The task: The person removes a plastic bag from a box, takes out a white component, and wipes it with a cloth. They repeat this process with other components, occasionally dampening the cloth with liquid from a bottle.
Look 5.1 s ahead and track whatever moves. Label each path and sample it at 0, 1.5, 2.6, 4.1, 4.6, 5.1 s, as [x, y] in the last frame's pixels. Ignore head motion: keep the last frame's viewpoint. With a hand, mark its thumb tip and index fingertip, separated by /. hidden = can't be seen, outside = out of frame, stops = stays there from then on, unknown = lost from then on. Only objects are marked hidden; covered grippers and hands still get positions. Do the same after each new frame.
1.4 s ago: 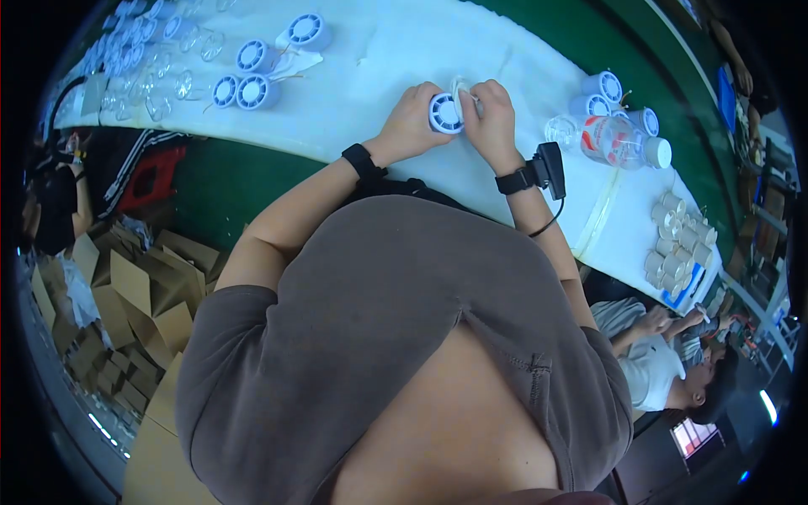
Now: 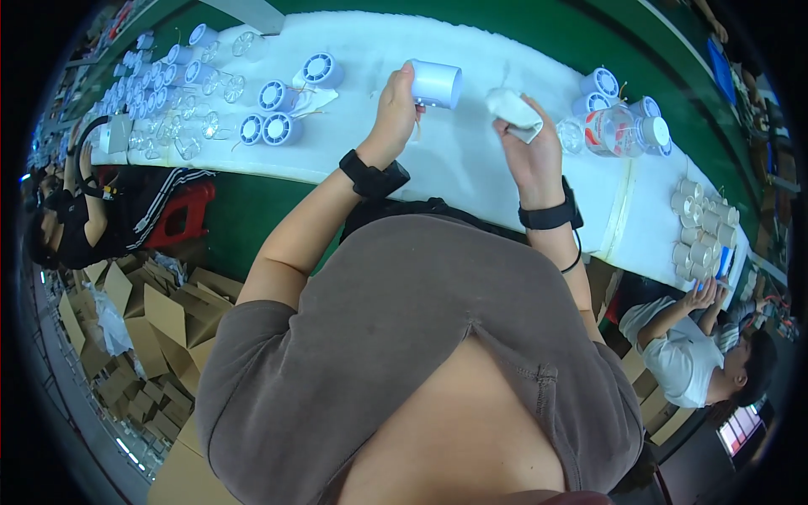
white wiping cloth: [513, 112] [656, 102] [515, 122] [496, 148] [510, 147] [563, 153]
white cylindrical vented component: [434, 85] [343, 90] stops
white cylindrical vented component: [591, 106] [591, 106] [514, 128] [490, 103] [494, 101] [412, 59]
left hand: [403, 65]/[428, 80] [543, 93]/[546, 63] [515, 146]/[513, 108] [457, 78]/[474, 81] [475, 86]/[488, 84] [415, 79]/[404, 40]
right hand: [518, 101]/[507, 96] [664, 134]/[658, 119] [523, 125]/[529, 126] [502, 119]/[492, 121] [504, 125]/[498, 126] [585, 150]/[565, 148]

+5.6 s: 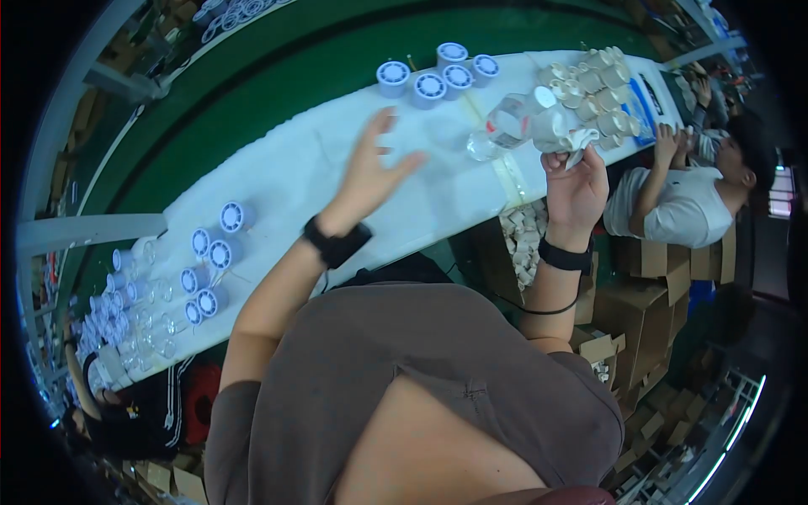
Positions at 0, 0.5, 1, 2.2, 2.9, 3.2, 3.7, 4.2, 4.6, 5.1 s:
white wiping cloth: [577, 144] [593, 148] [465, 197] [503, 192] [491, 212] [459, 176] [358, 206] [387, 188] [357, 245] [335, 188]
clear bottle with red label: [511, 122] [516, 142] [396, 198] [427, 84] [486, 109] stops
white cylindrical vented component: [429, 90] [429, 90] [429, 90] [429, 90] [429, 90] [406, 154] [364, 218] [353, 208] [331, 201] [340, 201]
left hand: [415, 159]/[383, 112] [491, 173]/[491, 123] [356, 226]/[367, 179] [449, 129]/[424, 88] [432, 107]/[420, 71] [405, 172]/[395, 134] [371, 226]/[350, 193] [351, 209]/[342, 209] [297, 208]/[324, 200] [302, 189]/[337, 199]
right hand: [588, 148]/[572, 136] [605, 143]/[604, 132] [475, 182]/[466, 173] [520, 189]/[505, 168] [509, 211]/[494, 189] [456, 181]/[452, 163] [366, 211]/[360, 206] [383, 188]/[383, 183] [363, 190]/[355, 184] [348, 195]/[335, 188]

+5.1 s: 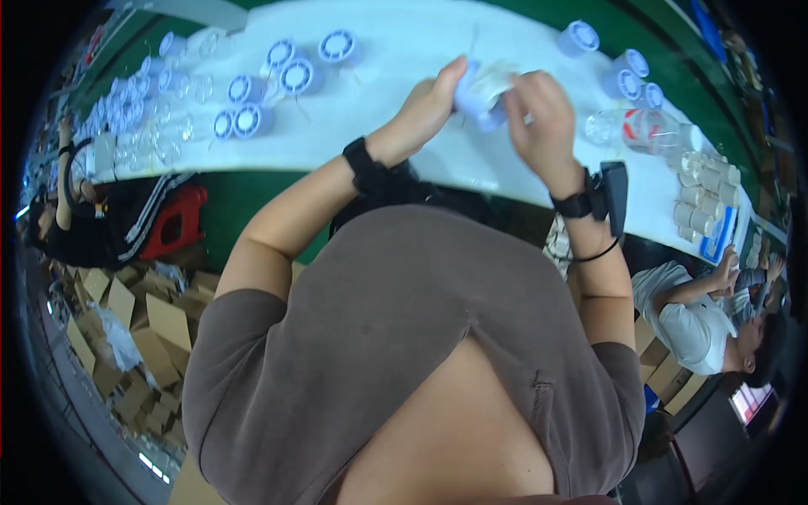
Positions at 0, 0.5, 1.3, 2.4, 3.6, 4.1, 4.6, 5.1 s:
white wiping cloth: [495, 82] [485, 87] [598, 103] [576, 230] [526, 130] [507, 97] [463, 79] [477, 106]
white cylindrical vented component: [480, 96] [445, 93] hidden [296, 27] stops
white cylindrical vented component: [578, 38] [578, 38] [578, 38] [571, 32] [497, 126] [494, 138] [461, 96] [482, 81]
left hand: [459, 58]/[476, 92] [456, 59]/[451, 92] [317, 12]/outside [573, 54]/[560, 12] [495, 138]/[495, 103] [487, 118]/[483, 102] [432, 54]/[469, 82] [465, 76]/[464, 65]
right hand: [502, 97]/[496, 82] [483, 103]/[476, 100] [603, 101]/[591, 103] [578, 235]/[585, 220] [540, 115]/[541, 118] [504, 113]/[502, 109] [515, 80]/[511, 70] [511, 97]/[498, 102]

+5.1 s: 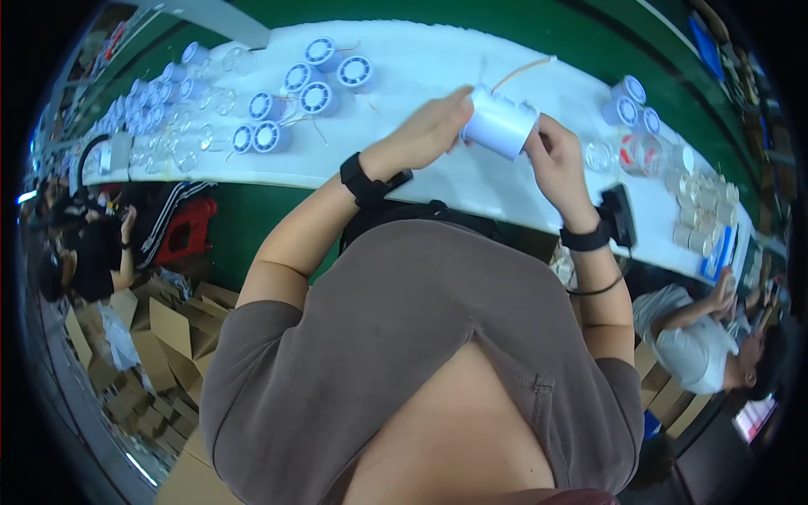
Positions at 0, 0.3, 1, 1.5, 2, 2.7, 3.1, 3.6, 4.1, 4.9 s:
white wiping cloth: [494, 144] [499, 157] [582, 191] [587, 230] [497, 106] [481, 130] [519, 146] [465, 162] [403, 131] [506, 127]
white cylindrical vented component: [500, 122] [486, 115] [376, 38] stops
white cylindrical vented component: [620, 111] [620, 111] [620, 111] [602, 119] [493, 136] [497, 120] [479, 117] [446, 127] [368, 90] [282, 56]
left hand: [485, 117]/[483, 106] [502, 137]/[490, 90] [549, 59]/[555, 21] [597, 137]/[596, 104] [500, 156]/[493, 121] [491, 118]/[475, 117] [446, 91]/[475, 114] [411, 124]/[430, 87] [364, 93]/[363, 60] [448, 34]/[446, 13]
right hand: [523, 137]/[512, 141] [499, 140]/[491, 142] [592, 195]/[580, 191] [589, 230]/[582, 225] [497, 127]/[505, 126] [510, 134]/[511, 125] [528, 130]/[519, 128] [472, 135]/[459, 142] [402, 104]/[396, 118] [523, 127]/[501, 121]

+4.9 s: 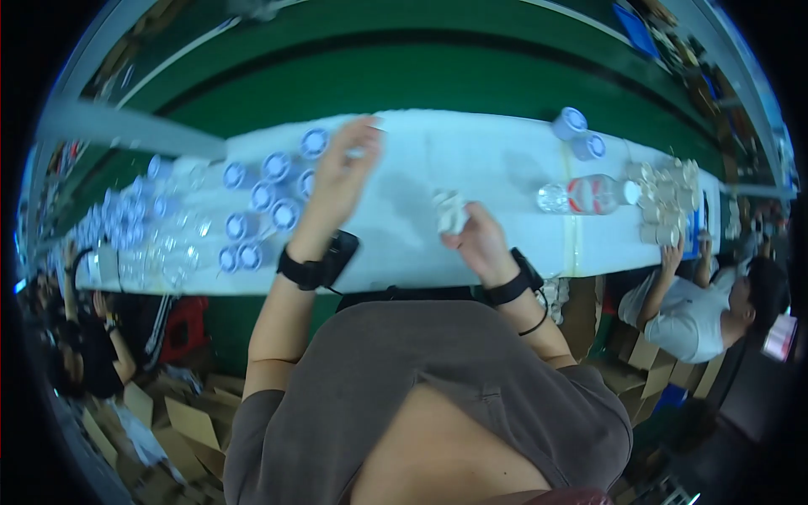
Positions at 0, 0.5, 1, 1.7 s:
white wiping cloth: [449, 211] [516, 257] [446, 216] [379, 262]
white cylindrical vented component: [569, 122] [564, 117] [458, 197] [355, 257]
left hand: [376, 147]/[370, 120] [570, 138]/[560, 107] [458, 220]/[456, 188] [339, 244]/[358, 239]
right hand: [465, 207]/[444, 206] [525, 251]/[511, 253] [456, 214]/[459, 202] [375, 257]/[386, 251]

